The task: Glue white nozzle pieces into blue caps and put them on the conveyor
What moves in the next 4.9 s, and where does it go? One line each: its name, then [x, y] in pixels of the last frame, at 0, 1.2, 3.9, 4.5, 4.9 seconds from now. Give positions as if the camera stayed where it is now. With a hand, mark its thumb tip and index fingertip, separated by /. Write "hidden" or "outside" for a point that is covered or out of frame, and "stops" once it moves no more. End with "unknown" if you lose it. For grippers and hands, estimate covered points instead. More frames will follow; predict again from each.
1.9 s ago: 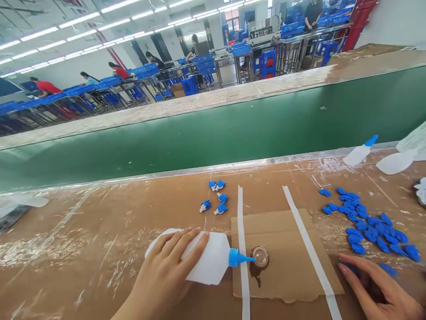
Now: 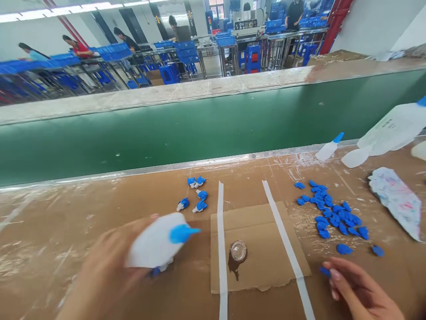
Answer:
blue and white nozzle piece: hidden hidden [149, 261] [167, 260] [177, 259]

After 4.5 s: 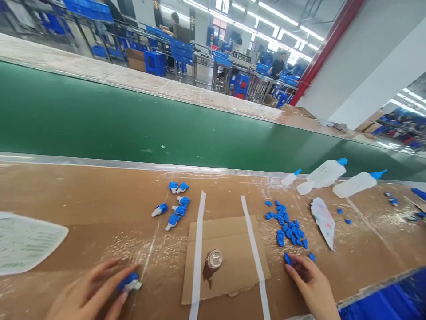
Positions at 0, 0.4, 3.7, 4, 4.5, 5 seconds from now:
blue and white nozzle piece: [121, 272] [134, 271] hidden hidden hidden hidden

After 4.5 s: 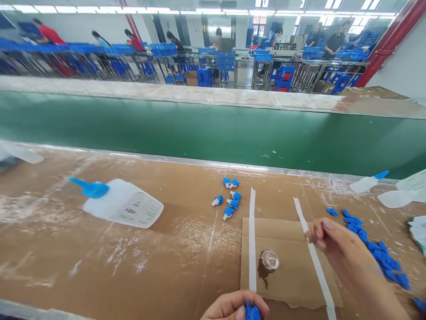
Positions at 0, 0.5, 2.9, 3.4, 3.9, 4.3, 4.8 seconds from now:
handful of blue caps: hidden hidden hidden hidden outside [400, 305] [405, 294]
right hand: [320, 220]/[317, 241] [316, 196]/[302, 207] unknown

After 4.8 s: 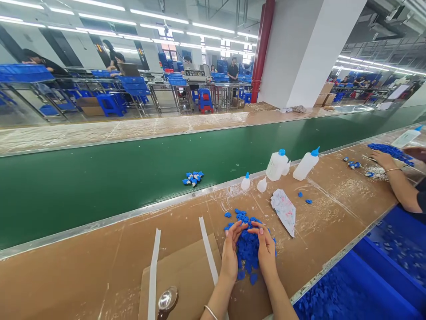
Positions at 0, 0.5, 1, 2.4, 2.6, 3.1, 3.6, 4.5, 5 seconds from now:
left hand: [228, 229]/[242, 223] [235, 286]/[242, 277] [233, 278]/[239, 288] [235, 265]/[239, 270] [246, 265]/[248, 269] [248, 262]/[249, 264] [248, 263]/[246, 270] [248, 255]/[253, 256] [256, 258]/[259, 261]
right hand: [259, 229]/[247, 232] [272, 238]/[261, 239] [249, 281]/[247, 271] [251, 265]/[258, 261] [252, 262]/[258, 259] [256, 260]/[256, 262] [253, 271]/[255, 266] [256, 258]/[258, 256] [266, 265]/[267, 268]

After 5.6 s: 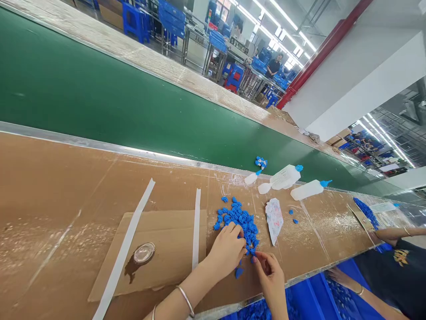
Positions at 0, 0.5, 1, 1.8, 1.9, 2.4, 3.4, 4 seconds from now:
left hand: [241, 246]/[242, 251] [226, 237]/[229, 242] [216, 239]/[223, 241] [230, 239]/[237, 242] [231, 241]/[236, 243] [232, 239]/[232, 244] [235, 254]/[236, 253] [236, 253]/[235, 256]
right hand: [254, 256]/[252, 256] [255, 260]/[251, 261] [254, 257]/[254, 254] [251, 253]/[247, 253] [250, 253]/[248, 255] [241, 252]/[238, 246] [244, 245]/[242, 245] [246, 244]/[243, 243]

